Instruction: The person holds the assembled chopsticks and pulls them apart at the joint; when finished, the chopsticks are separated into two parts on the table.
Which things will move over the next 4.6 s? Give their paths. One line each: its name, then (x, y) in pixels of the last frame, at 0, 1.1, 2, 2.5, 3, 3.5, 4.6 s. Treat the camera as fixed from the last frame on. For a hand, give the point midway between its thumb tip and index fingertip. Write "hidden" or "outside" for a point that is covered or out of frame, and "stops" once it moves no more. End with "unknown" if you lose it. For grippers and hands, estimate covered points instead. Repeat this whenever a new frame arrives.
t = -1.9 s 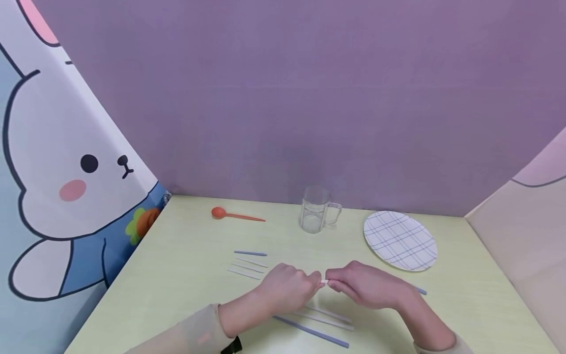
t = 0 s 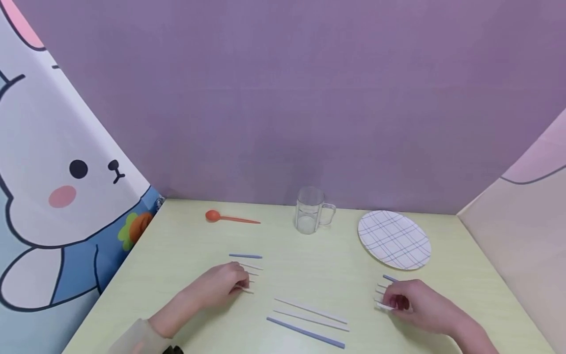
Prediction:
white chopstick tip half: (293, 305) (293, 305) (295, 306) (297, 285) (296, 289) (299, 290) (299, 292)
white chopstick handle half: (329, 317) (329, 317) (330, 314) (330, 289) (330, 292) (333, 295) (333, 296)
left hand: (241, 289) (279, 292) (299, 306) (304, 291) (301, 295) (301, 298) (301, 300)
right hand: (387, 310) (349, 297) (327, 313) (321, 293) (318, 298) (323, 301) (324, 303)

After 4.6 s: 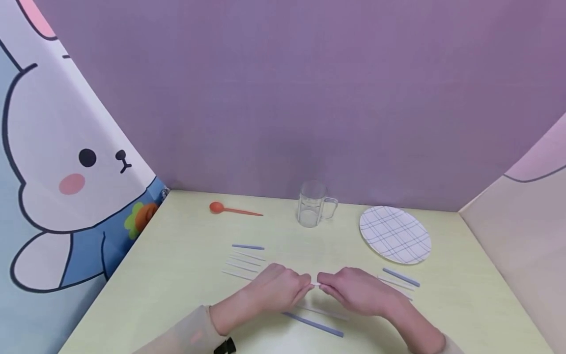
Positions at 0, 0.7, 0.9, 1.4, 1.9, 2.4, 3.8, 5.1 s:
white chopstick tip half: (300, 283) (300, 281) (300, 283) (301, 286) (302, 293) (301, 298) (301, 284) (250, 283)
white chopstick handle half: (333, 287) (334, 284) (334, 288) (335, 291) (337, 299) (336, 304) (336, 289) (386, 281)
left hand: (302, 290) (303, 289) (302, 290) (303, 293) (304, 300) (302, 307) (306, 291) (256, 289)
right hand: (324, 293) (327, 292) (327, 294) (329, 296) (330, 304) (330, 311) (328, 296) (370, 282)

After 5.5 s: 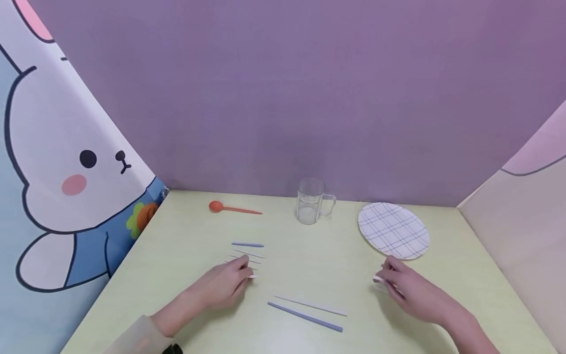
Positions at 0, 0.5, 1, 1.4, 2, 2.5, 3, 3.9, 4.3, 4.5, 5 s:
white chopstick handle half: (389, 284) (389, 304) (392, 305) (395, 306) (399, 308) stops
white chopstick tip half: (293, 301) (293, 301) (293, 301) (293, 301) (294, 300) (292, 283) (294, 282) (294, 284) (295, 284) (295, 285) (269, 274)
white chopstick handle half: (329, 311) (329, 311) (329, 311) (329, 311) (324, 305) (322, 286) (326, 284) (326, 286) (327, 287) (326, 287) (362, 266)
left hand: (248, 280) (244, 280) (252, 280) (284, 293) (290, 299) (295, 288) (297, 289) (296, 291) (296, 291) (295, 292) (273, 283)
right hand: (377, 284) (380, 304) (370, 295) (337, 295) (320, 305) (314, 291) (318, 291) (318, 294) (319, 294) (319, 295) (347, 276)

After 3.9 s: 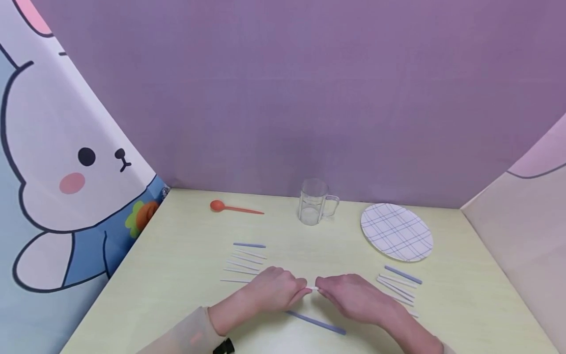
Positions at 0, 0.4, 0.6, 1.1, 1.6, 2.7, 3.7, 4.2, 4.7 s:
white chopstick tip half: (297, 286) (297, 287) (298, 287) (271, 275) (246, 271) hidden (240, 285) stops
white chopstick handle half: (332, 291) (333, 292) (332, 292) (368, 270) (391, 287) hidden (400, 306) stops
blue chopstick: (309, 319) (309, 319) (309, 319) (309, 319) (309, 319) (309, 319) (308, 318) (312, 294) hidden
left hand: (299, 293) (299, 294) (298, 295) (275, 285) (253, 276) (253, 286) (293, 315) (300, 300) unknown
right hand: (322, 296) (322, 297) (322, 298) (351, 279) (380, 289) (375, 303) (323, 323) (319, 303) unknown

